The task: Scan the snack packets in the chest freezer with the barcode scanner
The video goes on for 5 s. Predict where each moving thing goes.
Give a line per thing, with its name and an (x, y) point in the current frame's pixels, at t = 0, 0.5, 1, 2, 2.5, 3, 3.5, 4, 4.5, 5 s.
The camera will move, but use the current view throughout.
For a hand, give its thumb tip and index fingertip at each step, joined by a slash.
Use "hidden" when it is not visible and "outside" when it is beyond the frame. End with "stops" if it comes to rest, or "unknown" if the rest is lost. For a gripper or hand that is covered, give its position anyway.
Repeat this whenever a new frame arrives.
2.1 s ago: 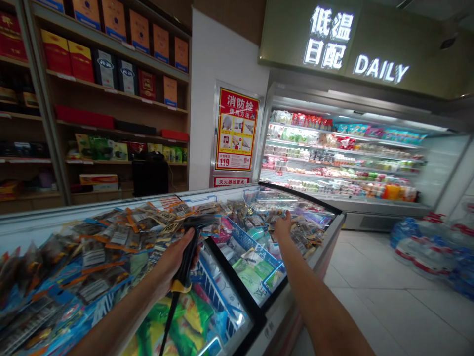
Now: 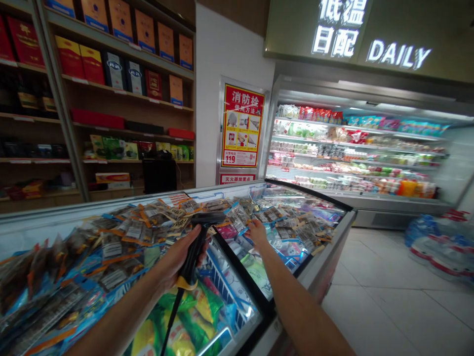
black and yellow barcode scanner: (198, 243) (194, 242) (184, 244) (171, 243) (182, 247) (191, 247) (197, 250) (198, 249) (195, 246) (183, 245)
orange-edged clear snack packet: (238, 218) (261, 221) (283, 225) hidden hidden hidden hidden hidden hidden hidden
orange-edged clear snack packet: hidden hidden hidden (208, 236) (221, 238) (225, 236) (245, 217) (253, 215) (294, 220) hidden
left hand: (202, 227)/(208, 240) (196, 224)/(201, 239) (189, 227)/(194, 239) (176, 224)/(181, 239) (187, 227)/(191, 243) (196, 230)/(199, 247) (203, 232)/(209, 244) (202, 231)/(209, 243) (200, 227)/(203, 243) (186, 227)/(192, 240)

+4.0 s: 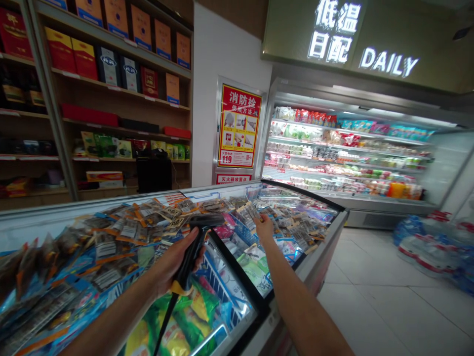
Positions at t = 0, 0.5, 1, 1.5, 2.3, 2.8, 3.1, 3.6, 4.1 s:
black and yellow barcode scanner: (195, 247) (193, 245) (180, 244) (176, 243) (186, 244) (191, 244) (192, 243) (190, 239) (185, 229)
orange-edged clear snack packet: (250, 215) (290, 220) hidden hidden hidden hidden hidden hidden hidden
orange-edged clear snack packet: hidden hidden (215, 216) (213, 216) (236, 221) (237, 213) (237, 213) (265, 210) (293, 218)
left hand: (200, 230)/(206, 242) (197, 226)/(201, 242) (183, 226)/(189, 239) (180, 225)/(185, 237) (191, 227)/(196, 242) (194, 227)/(200, 238) (195, 226)/(201, 239) (194, 223)/(200, 234) (187, 213)/(193, 225)
right hand: (255, 218)/(258, 216) (287, 221)/(291, 219) (270, 219)/(273, 216) (210, 228)/(210, 221) (237, 227)/(239, 223) (240, 220)/(242, 217) (240, 219)/(242, 217) (267, 215)/(270, 212) (286, 218)/(289, 213)

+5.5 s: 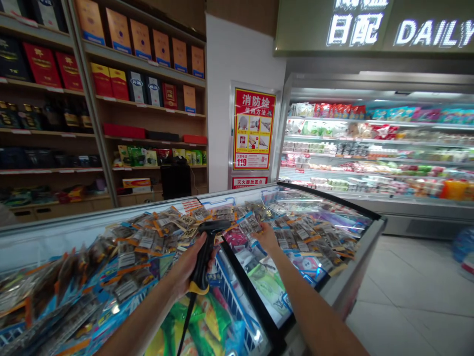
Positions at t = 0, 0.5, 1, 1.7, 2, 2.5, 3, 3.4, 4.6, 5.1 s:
black and yellow barcode scanner: (206, 251) (214, 254) (217, 254) (217, 255) (216, 254) (232, 242) (228, 260) (229, 257) (257, 244) (289, 241)
orange-edged clear snack packet: (250, 226) (253, 228) (255, 227) (257, 227) (260, 227) (263, 226) (269, 228) (269, 228) hidden hidden
left hand: (208, 235)/(215, 244) (217, 238)/(224, 249) (218, 238)/(225, 250) (219, 238)/(226, 250) (219, 236)/(225, 246) (232, 228)/(239, 239) (231, 240)/(241, 252) (231, 236)/(240, 250) (253, 228)/(262, 233) (223, 228)/(219, 220)
right hand: (252, 234)/(255, 228) (256, 234)/(260, 229) (256, 234)/(261, 227) (257, 234)/(262, 228) (258, 234)/(263, 228) (259, 234)/(265, 229) (264, 232)/(270, 228) (264, 232)/(271, 227) (265, 230)/(259, 240) (288, 229)/(288, 234)

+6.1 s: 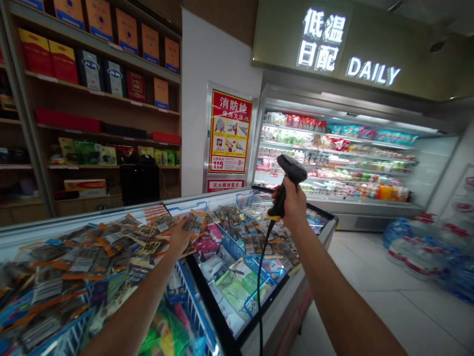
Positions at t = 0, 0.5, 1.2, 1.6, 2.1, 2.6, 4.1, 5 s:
black and yellow barcode scanner: (287, 184) (227, 258) (257, 253) (260, 251) (256, 253) (245, 260) (261, 253) (257, 254)
orange-edged clear snack packet: (194, 223) (203, 211) (231, 222) (244, 228) hidden hidden hidden hidden
orange-edged clear snack packet: hidden hidden (194, 241) (194, 241) (191, 240) (211, 232) (231, 228) hidden
left hand: (190, 229)/(190, 219) (198, 225)/(198, 210) unknown
right hand: (283, 180)/(280, 188) (230, 242)/(224, 253) (260, 242)/(256, 246) (265, 242)/(259, 249) (259, 243)/(254, 247) (247, 247)/(241, 253) (265, 243)/(261, 248) (260, 244)/(256, 249)

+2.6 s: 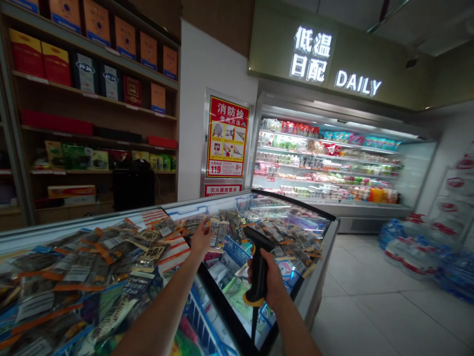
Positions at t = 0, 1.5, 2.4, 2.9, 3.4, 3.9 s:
black and yellow barcode scanner: (258, 261) (275, 253) (271, 254) (263, 258) stops
orange-edged clear snack packet: (217, 234) (237, 230) hidden hidden hidden hidden
orange-edged clear snack packet: hidden hidden hidden (215, 244) (224, 221) (223, 226)
left hand: (214, 232)/(210, 218) (233, 234)/(235, 225) unknown
right hand: (261, 247)/(253, 254) (279, 242)/(274, 248) (273, 244)/(269, 250) (266, 246)/(259, 249) (264, 246)/(258, 251) (264, 246)/(255, 247)

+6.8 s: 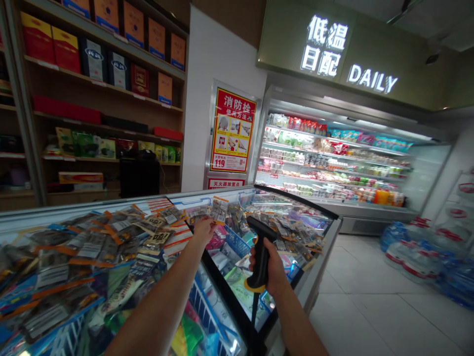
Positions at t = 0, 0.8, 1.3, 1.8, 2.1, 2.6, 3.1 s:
black and yellow barcode scanner: (261, 251) (259, 255) (277, 245) (279, 244) (277, 245) (271, 246) (270, 245)
orange-edged clear snack packet: hidden (218, 207) (226, 217) (244, 232) (255, 242) stops
orange-edged clear snack packet: hidden hidden (199, 215) (199, 215) (199, 215) (217, 210) (175, 209)
right hand: (264, 238)/(256, 243) (259, 240)/(251, 247) (283, 235)/(274, 236) (284, 235)/(277, 237) (281, 235)/(274, 238) (275, 236)/(268, 238) (273, 236)/(268, 243)

